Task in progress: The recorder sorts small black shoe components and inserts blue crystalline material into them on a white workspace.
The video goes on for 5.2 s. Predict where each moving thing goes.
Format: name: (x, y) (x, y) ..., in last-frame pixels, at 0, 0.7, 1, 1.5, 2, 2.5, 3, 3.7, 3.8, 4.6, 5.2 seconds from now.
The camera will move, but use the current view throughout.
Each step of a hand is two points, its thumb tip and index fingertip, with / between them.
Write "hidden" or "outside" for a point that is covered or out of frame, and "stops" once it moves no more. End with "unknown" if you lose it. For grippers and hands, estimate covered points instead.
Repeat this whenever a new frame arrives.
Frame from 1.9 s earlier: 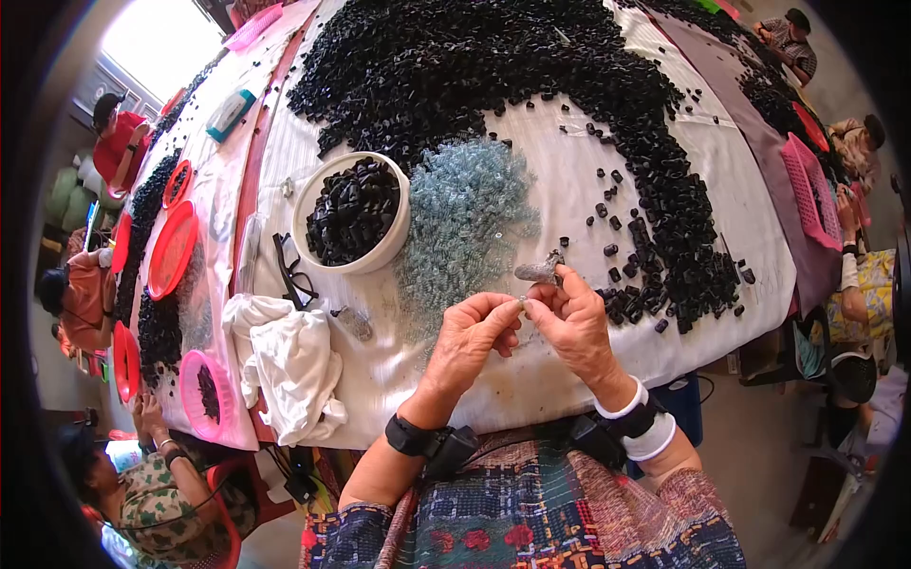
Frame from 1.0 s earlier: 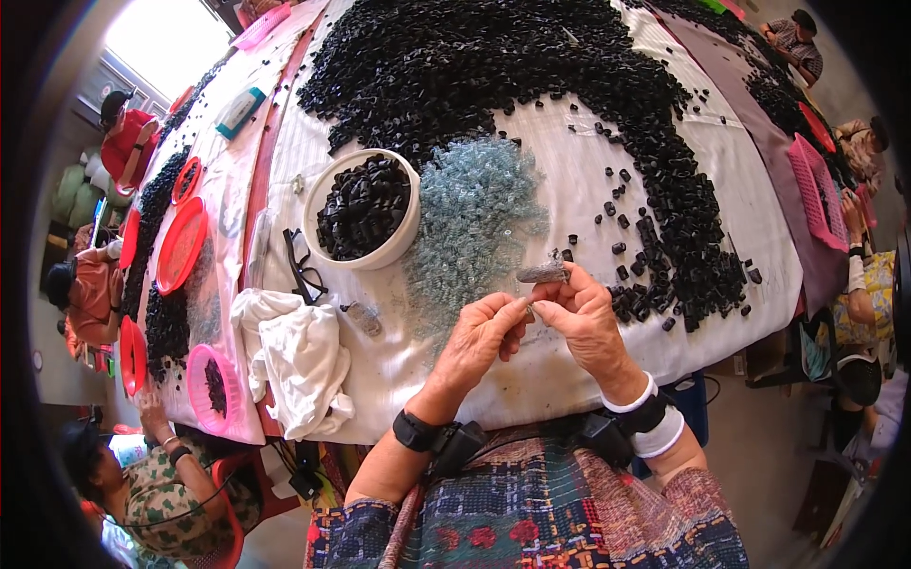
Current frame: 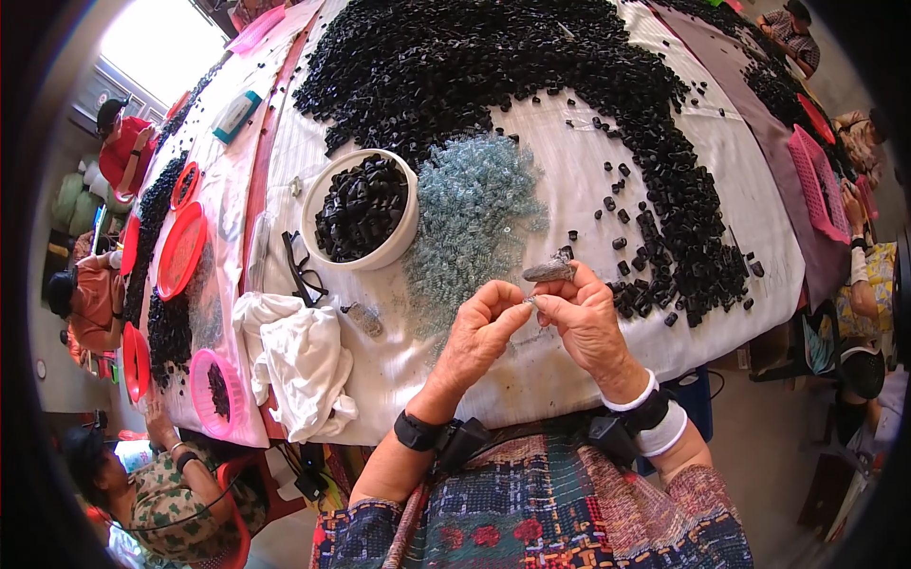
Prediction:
small black plastic cap: hidden (501, 331) (498, 328) hidden hidden hidden hidden hidden hidden (521, 302) (529, 308)
small translucent blue insert: (531, 300) (526, 302) (525, 301) (527, 291) (526, 287) (517, 284) (514, 283) hidden hidden hidden hidden
left hand: (521, 298)/(524, 311) (513, 297)/(510, 334) (506, 294)/(507, 331) (524, 304)/(521, 293) (520, 290)/(515, 294) (514, 287)/(517, 306) (511, 286)/(510, 302) (501, 297)/(504, 294) (499, 297)/(502, 295) (517, 309)/(519, 297) (530, 315)/(528, 304)

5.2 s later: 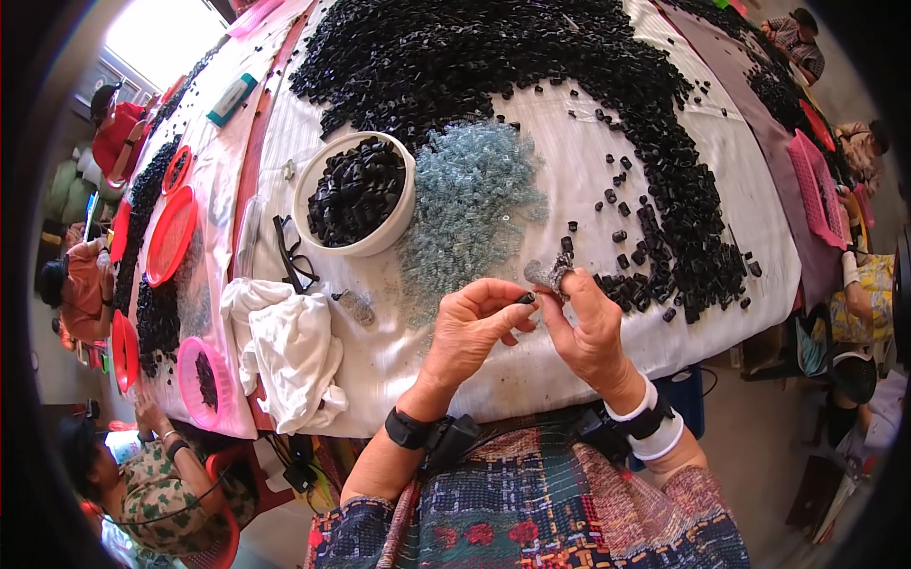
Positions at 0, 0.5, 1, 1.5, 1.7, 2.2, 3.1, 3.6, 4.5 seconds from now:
small black plastic cap: (527, 299) (526, 294) (505, 290) (505, 293) (511, 295) (517, 299) stops
left hand: (527, 307)/(526, 295) (521, 305)/(524, 290) (500, 300)/(501, 287) (499, 304)/(500, 290) (506, 306)/(505, 291) (514, 310)/(513, 298) (525, 312)/(523, 299) (523, 310)/(523, 302) (516, 303)/(520, 306)
right hand: (548, 295)/(552, 283) (552, 300)/(549, 282) (567, 292)/(559, 273) (554, 295)/(543, 279) (558, 295)/(549, 278) (556, 292)/(546, 276) (540, 296)/(546, 280) (542, 303)/(546, 290) (518, 329)/(531, 294)

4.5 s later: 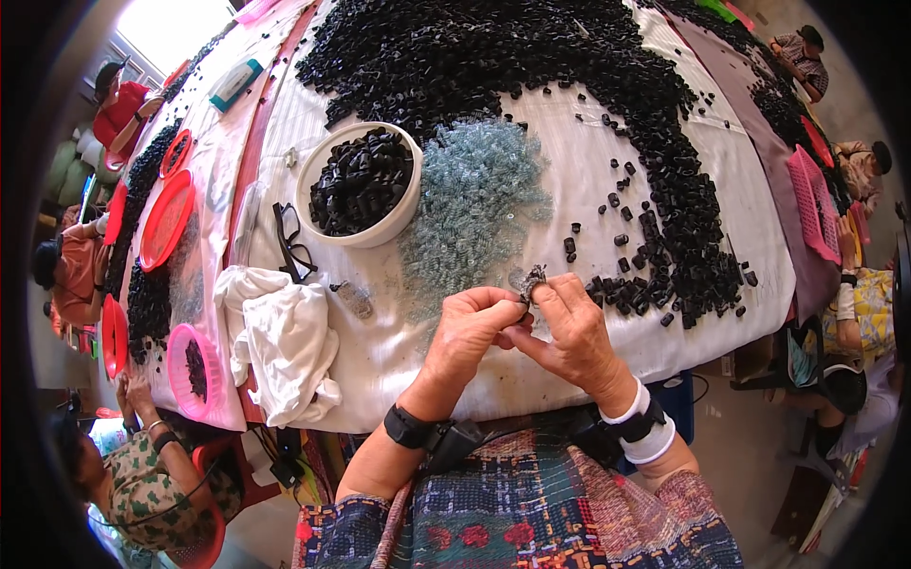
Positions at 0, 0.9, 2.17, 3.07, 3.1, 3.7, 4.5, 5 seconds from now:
small black plastic cap: (524, 300) (529, 316) (532, 318) hidden hidden hidden hidden hidden
left hand: (517, 301)/(521, 305) (524, 307)/(525, 311) (522, 314)/(526, 316) (473, 269)/(482, 272) (453, 253)/(464, 256) (297, 214)/(303, 216) (323, 214)/(325, 224) (326, 201)/(326, 211)
right hand: (518, 328)/(533, 293) (522, 325)/(537, 307) (524, 330)/(545, 315) (535, 328)/(551, 291) (539, 325)/(554, 289) (564, 311)/(568, 295) (553, 314)/(556, 307) (552, 317)/(554, 308)

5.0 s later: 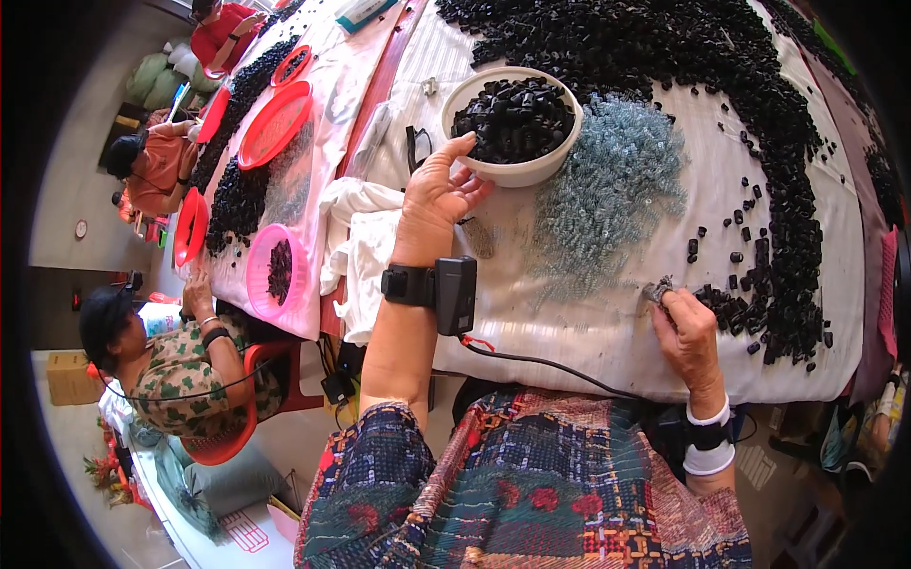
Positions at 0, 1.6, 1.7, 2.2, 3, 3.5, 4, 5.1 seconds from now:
white plastic bowl: (511, 125) (337, 264) (321, 302) (319, 381) (381, 366) (381, 352) (380, 356) (367, 360)
left hand: (469, 135)/(463, 145) (317, 304)/(327, 281) (307, 341)/(315, 314) (328, 411)/(325, 395) (384, 388)/(372, 380) (398, 357)/(369, 360) (410, 355)/(367, 359) (399, 364)/(345, 364)
right hand: (659, 309)/(664, 301) (587, 443)/(590, 427) (585, 445)/(586, 430) (573, 456)/(571, 440) (572, 464)/(571, 446) (570, 464)/(562, 442) (572, 462)/(567, 440) (574, 465)/(572, 444)

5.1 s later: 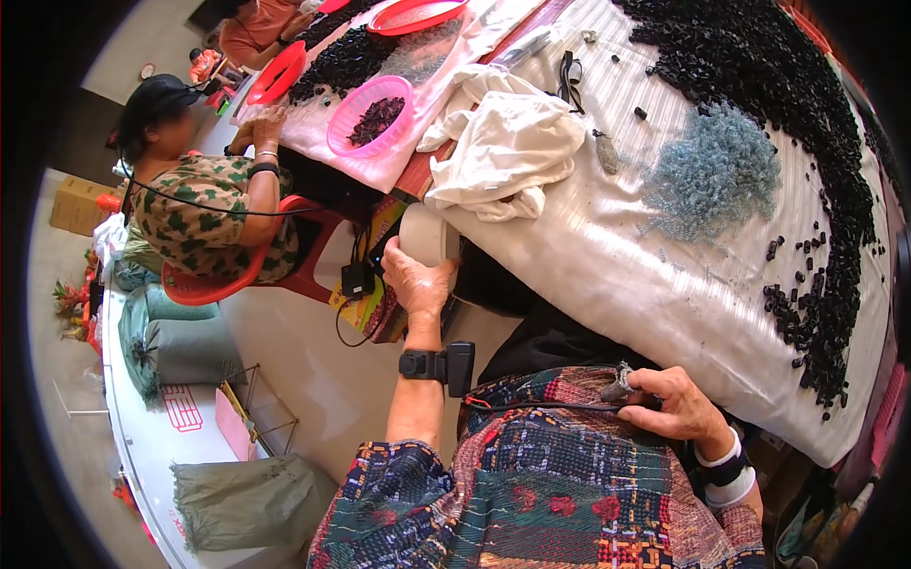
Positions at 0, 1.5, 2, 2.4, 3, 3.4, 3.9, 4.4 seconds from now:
white plastic bowl: (427, 239) (642, 84) (637, 89) stops
left hand: (453, 262)/(396, 239) (615, 59)/(594, 75) (550, 42)/(541, 54) (528, 49)/(520, 60) (547, 54)/(537, 55) (556, 51)/(542, 50) (551, 49)/(538, 49) (538, 65)/(528, 60)
right hand: (623, 418)/(627, 394) (659, 397)/(665, 371) (657, 394)/(659, 372) (644, 401)/(649, 377) (649, 391)/(647, 369) (646, 385)/(642, 365) (647, 379)/(641, 361) (644, 379)/(645, 356)

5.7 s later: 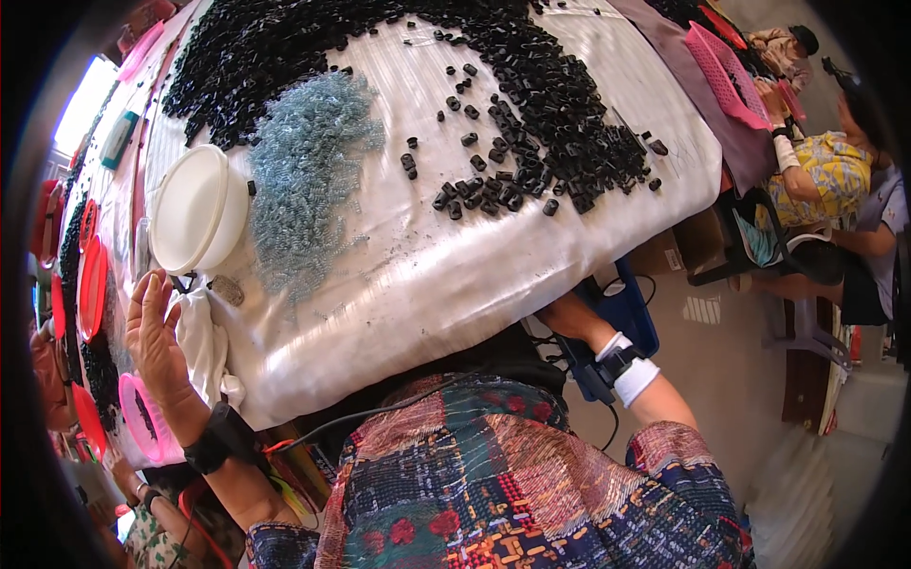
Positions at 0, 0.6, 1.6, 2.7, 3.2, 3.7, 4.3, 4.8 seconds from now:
left hand: (148, 285)/(152, 274) (153, 287)/(156, 273) (153, 291)/(157, 279) (155, 283)/(160, 273) (151, 287)/(155, 279) (145, 304)/(146, 294) (121, 273)/(124, 264) (126, 203)/(128, 197)
right hand: (533, 310)/(525, 293) (543, 309)/(536, 290) (560, 330)/(556, 318) (568, 328)/(568, 317) (578, 325)/(574, 313) unknown

